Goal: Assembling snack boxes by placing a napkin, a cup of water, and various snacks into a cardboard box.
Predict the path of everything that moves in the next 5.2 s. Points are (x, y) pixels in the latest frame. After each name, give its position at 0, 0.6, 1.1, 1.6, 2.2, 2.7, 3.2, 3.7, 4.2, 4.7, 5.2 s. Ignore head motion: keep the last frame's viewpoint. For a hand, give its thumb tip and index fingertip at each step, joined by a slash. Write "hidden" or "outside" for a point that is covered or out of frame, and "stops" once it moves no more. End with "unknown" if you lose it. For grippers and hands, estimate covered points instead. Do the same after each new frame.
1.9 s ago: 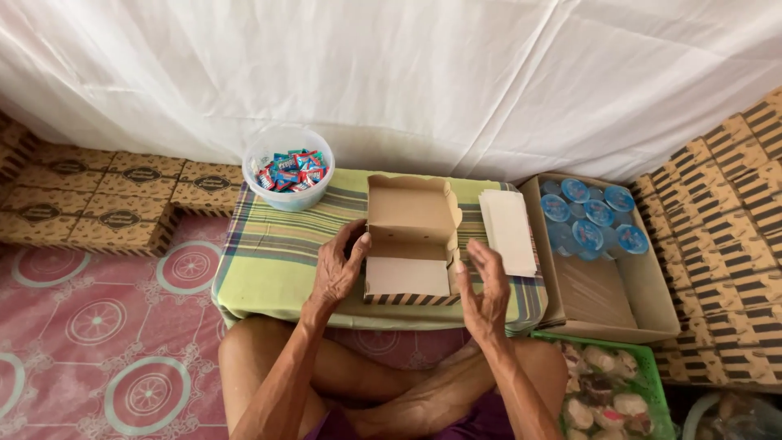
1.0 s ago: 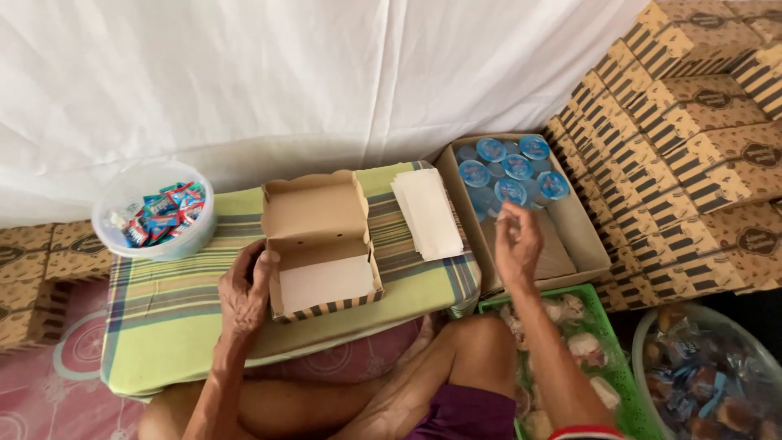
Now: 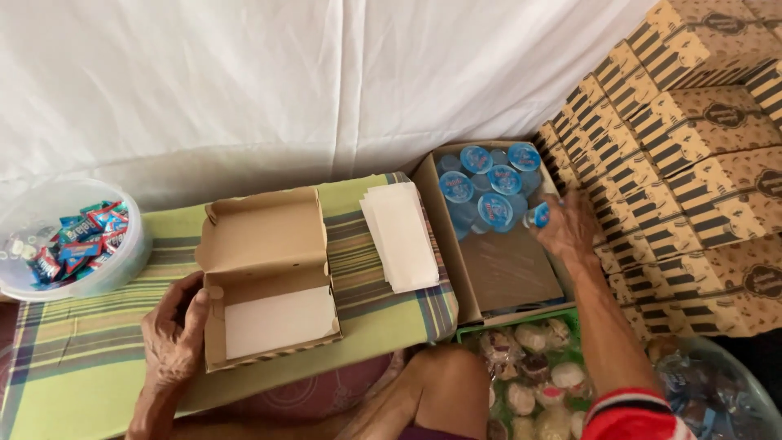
sealed water cup with blue lid: (538, 216) (438, 291) (297, 316) (290, 331) (297, 292) (324, 307) (316, 299) stops
thin clear straw: hidden hidden hidden hidden hidden hidden hidden hidden (531, 255) (356, 275) (328, 276)
left hand: (205, 299)/(206, 281) (183, 301)/(185, 278) (224, 335)/(239, 311) (250, 313)/(263, 296) (307, 283)/(272, 275) (322, 295)/(295, 278) (293, 306)/(271, 293) (141, 355)/(150, 347) (134, 352)/(144, 340) (284, 345)/(284, 320) (301, 355)/(300, 320)
right hand: (528, 226)/(544, 198) (455, 313)/(462, 270) (292, 350)/(336, 297) (243, 377)/(291, 335) (304, 360)/(326, 316) (322, 363)/(331, 320) (496, 266)/(502, 250) (519, 294)/(506, 288) (535, 247)/(537, 225) (352, 252)/(360, 234) (327, 275)/(335, 262)

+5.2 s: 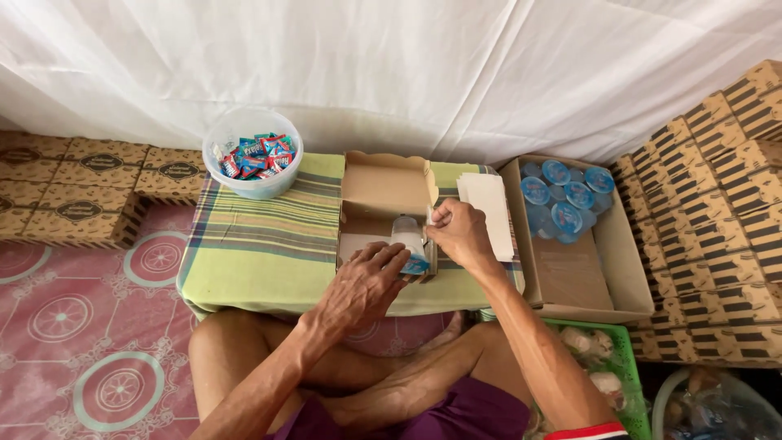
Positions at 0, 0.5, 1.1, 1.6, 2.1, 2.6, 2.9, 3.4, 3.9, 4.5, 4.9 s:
vanilla bun in blue and clear wrapper: hidden hidden hidden hidden hidden hidden hidden hidden hidden outside (671, 414)
left hand: (403, 279)/(409, 253) (404, 280)/(409, 254) (405, 284)/(412, 254) (404, 283)/(413, 254) (360, 247)/(366, 224) (333, 238)/(333, 228) (331, 238)/(330, 229) (325, 236)/(324, 230) (324, 237)/(321, 230) (324, 238)/(321, 229) (332, 258)/(337, 251)
right hand: (427, 231)/(435, 223) (425, 237)/(448, 216) (427, 241)/(434, 238) (427, 249)/(432, 253) (466, 284)/(467, 280) (491, 318)/(490, 310) (493, 323)/(493, 315) (721, 432)/(743, 430) outside outside outside

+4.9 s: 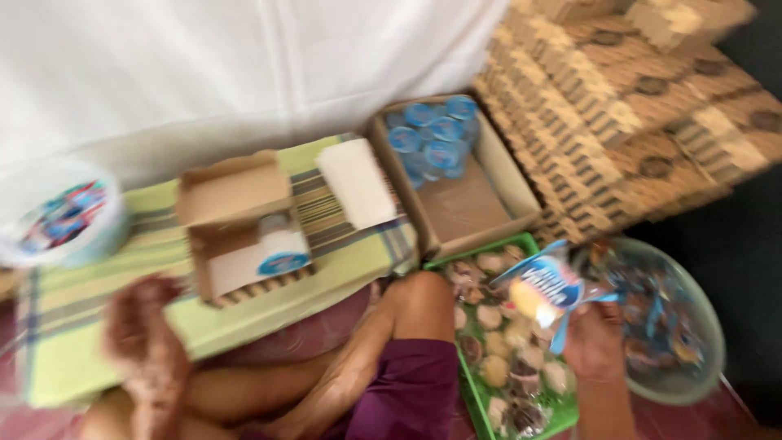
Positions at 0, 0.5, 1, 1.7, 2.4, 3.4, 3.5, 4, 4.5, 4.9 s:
vanilla bun in blue and clear wrapper: (545, 291) (284, 334) (213, 271) (229, 232) (236, 250) (223, 252) stops
left hand: (157, 301)/(166, 289) (276, 344)/(279, 327) (221, 308)/(168, 246) (224, 254)/(224, 224) (232, 260)/(245, 239) (163, 268)/(164, 269) (164, 266)/(165, 270) (180, 267)/(177, 267) (174, 279)/(171, 278) (162, 278)/(159, 277)
right hand: (577, 308)/(589, 295) (348, 325)/(327, 291) (235, 260)/(242, 221) (229, 239)/(230, 196) (247, 288)/(244, 257) (459, 279)/(472, 259) (499, 287)/(511, 271) (470, 299)/(475, 273) (460, 288)/(456, 265) (489, 286)/(503, 273)

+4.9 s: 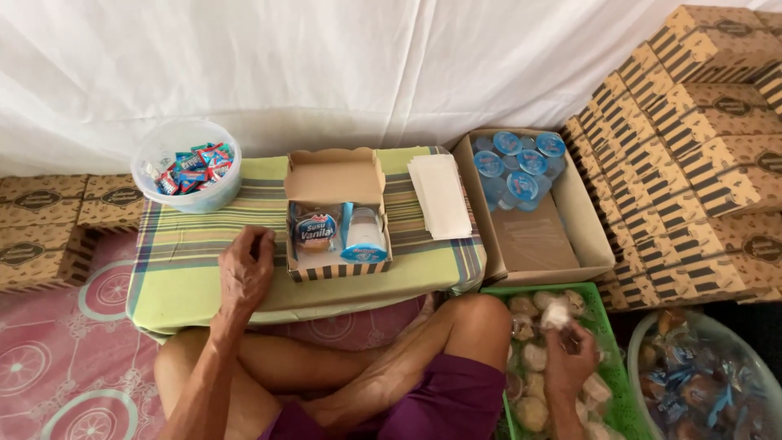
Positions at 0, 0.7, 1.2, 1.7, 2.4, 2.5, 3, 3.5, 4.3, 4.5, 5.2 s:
cupcake in clear wrapper: (556, 318) (537, 304) (427, 285) (350, 247) (318, 237) (316, 241) (308, 251) (311, 256) (319, 257) stops
left hand: (269, 237)/(266, 235) (340, 247)/(328, 222) (292, 236)/(290, 217) (283, 234)/(275, 221) (278, 236)/(276, 221) (276, 235)/(276, 220) (276, 235)/(273, 220) (285, 239)/(273, 218) (296, 245)/(295, 215) (296, 243)/(298, 213) (289, 197)/(279, 180)
right hand: (551, 331)/(569, 323) (554, 326)/(545, 277) (424, 313)/(432, 262) (341, 275)/(347, 230) (312, 246)/(314, 231) (312, 250)/(314, 241) (316, 268)/(317, 250) (323, 262)/(322, 257) (311, 251)/(314, 221) (313, 254)/(321, 220) (388, 209)/(394, 189)

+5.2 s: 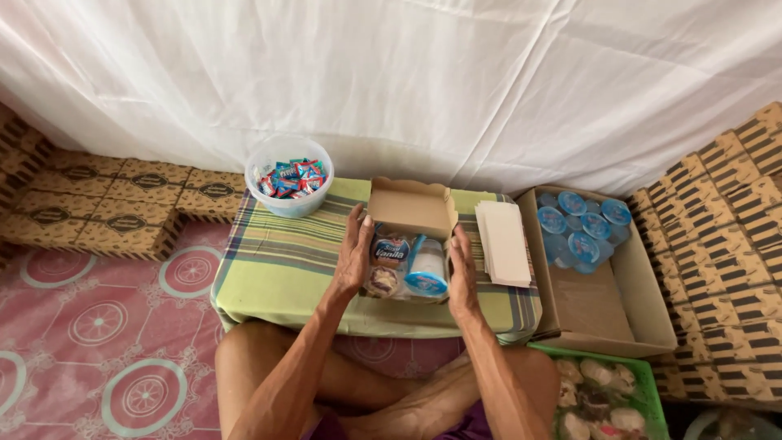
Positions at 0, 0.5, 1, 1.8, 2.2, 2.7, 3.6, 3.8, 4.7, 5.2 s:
small blue-green candy packet: hidden hidden hidden hidden (289, 138) (405, 240) (400, 238) (409, 227) (387, 263) (392, 263)
left hand: (372, 216)/(361, 200) (346, 219)/(342, 204) (282, 164)/(280, 162) (277, 170)/(279, 163) (284, 144)/(286, 142) (396, 244)/(400, 239) (389, 236)/(397, 217) (395, 232)/(397, 211) (334, 244)/(334, 237) (335, 245)/(336, 239)
right hand: (453, 241)/(458, 224) (450, 245)/(446, 230) (451, 247)/(448, 231) (452, 246)/(448, 234) (454, 244)/(449, 233) (455, 243)/(448, 234) (459, 240)/(459, 230) (431, 236)/(437, 225) (393, 256)/(392, 259) (402, 254)/(397, 258)

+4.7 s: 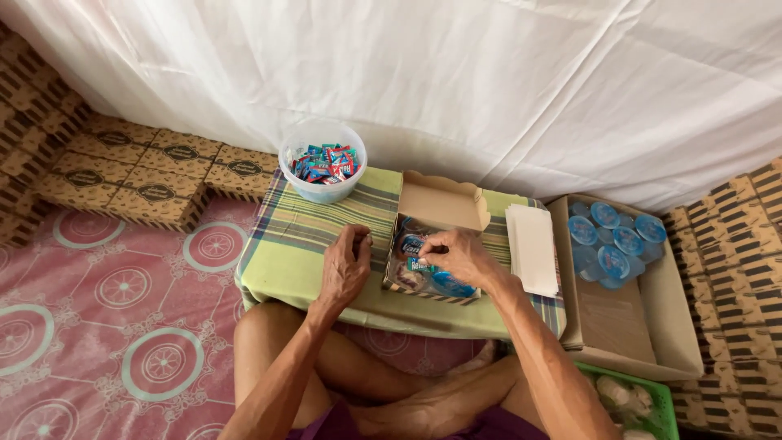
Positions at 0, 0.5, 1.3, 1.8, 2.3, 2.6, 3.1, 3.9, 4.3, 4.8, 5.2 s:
left hand: (368, 239)/(369, 232) (369, 240)/(370, 234) (390, 201)/(383, 204) (402, 205)/(401, 180) (400, 203)/(421, 170) (389, 248)/(414, 230) (387, 276)/(402, 252) (384, 280)/(400, 258) (383, 278)/(399, 252) (389, 289)/(394, 257) (395, 285)/(401, 252)
right hand: (426, 258)/(424, 260) (433, 257)/(428, 261) (490, 207)/(501, 204) (492, 220)/(501, 194) (508, 233)/(510, 204) (490, 279)/(484, 250) (471, 302)/(475, 273) (460, 298)/(471, 274) (456, 297)/(469, 273) (450, 294)/(456, 273) (448, 297)/(457, 275)

